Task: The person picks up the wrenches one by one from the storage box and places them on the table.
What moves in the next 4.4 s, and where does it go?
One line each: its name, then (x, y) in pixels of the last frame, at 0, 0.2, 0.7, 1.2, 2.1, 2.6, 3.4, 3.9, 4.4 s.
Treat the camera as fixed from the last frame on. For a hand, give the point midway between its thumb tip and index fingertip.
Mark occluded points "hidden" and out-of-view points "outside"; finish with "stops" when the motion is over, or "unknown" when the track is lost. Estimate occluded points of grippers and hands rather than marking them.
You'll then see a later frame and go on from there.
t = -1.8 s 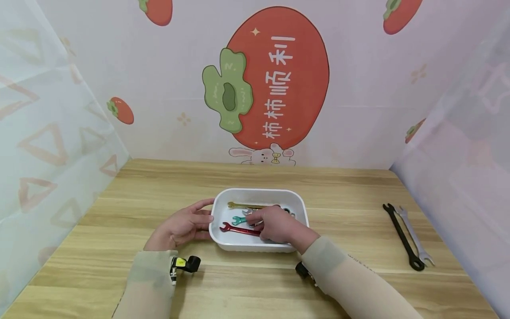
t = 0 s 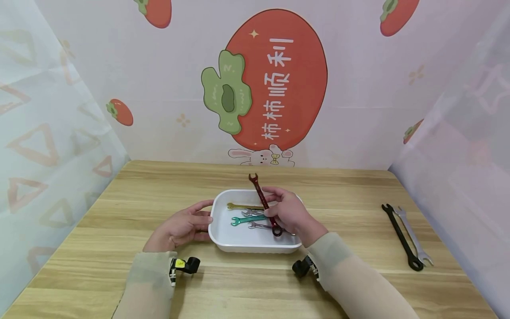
red ratchet wrench: (265, 205) (268, 204) (280, 193) (329, 192) (383, 230) (388, 237) (391, 238) (389, 235) (389, 234)
right hand: (263, 202) (265, 200) (278, 188) (326, 187) (383, 223) (389, 227) (391, 230) (391, 231) (377, 207)

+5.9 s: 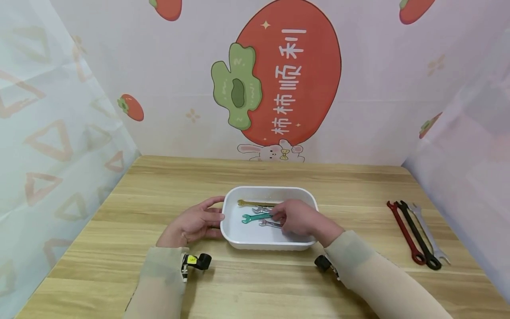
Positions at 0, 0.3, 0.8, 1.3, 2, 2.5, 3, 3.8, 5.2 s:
silver open-end wrench: (278, 224) (279, 224) (280, 223) (280, 221) (299, 195) (367, 204) (406, 223) (397, 227) (398, 225)
right hand: (278, 225) (279, 224) (278, 222) (276, 220) (296, 187) (366, 195) (407, 212) (398, 219) (293, 192)

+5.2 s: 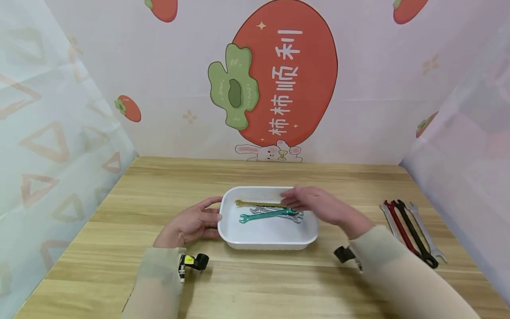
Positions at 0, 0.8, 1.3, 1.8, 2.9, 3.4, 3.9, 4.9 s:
green ratchet wrench: (269, 214) (268, 221) (268, 221) (269, 222) (271, 201) (281, 184) (297, 184) (380, 212)
right hand: (288, 193) (269, 216) (267, 221) (267, 221) (266, 203) (278, 179) (299, 174) (379, 203)

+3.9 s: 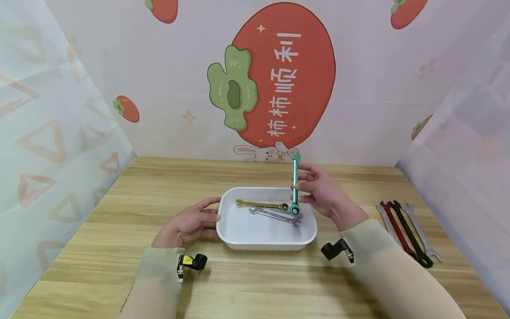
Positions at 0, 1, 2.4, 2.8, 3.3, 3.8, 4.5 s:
green ratchet wrench: (296, 184) (376, 213) (377, 226) (382, 228) stops
right hand: (297, 175) (375, 204) (371, 212) (376, 212) (343, 168) (271, 193) (261, 215)

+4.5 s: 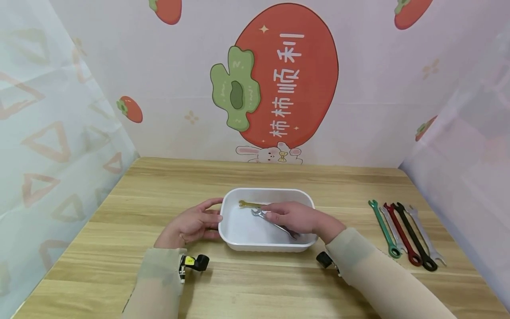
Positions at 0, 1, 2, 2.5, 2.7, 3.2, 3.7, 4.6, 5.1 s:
silver open-end wrench: (276, 223) (273, 221) (279, 205) (285, 195) (294, 191) (337, 191) (367, 209) (370, 227) (371, 227)
right hand: (263, 215) (272, 220) (274, 201) (282, 190) (292, 184) (336, 185) (366, 204) (371, 220) (367, 215)

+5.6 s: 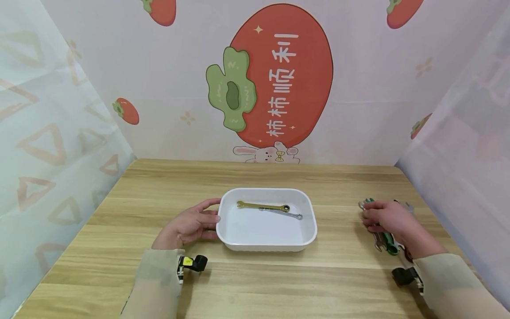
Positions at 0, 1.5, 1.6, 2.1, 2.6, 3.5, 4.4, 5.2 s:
small silver combination wrench: (281, 213) (265, 212) (275, 223) (273, 220) (274, 221) (279, 200) (328, 197) (363, 221)
right hand: (364, 209) (265, 212) (265, 214) (270, 219) (270, 219) (275, 199) (328, 190) (363, 213)

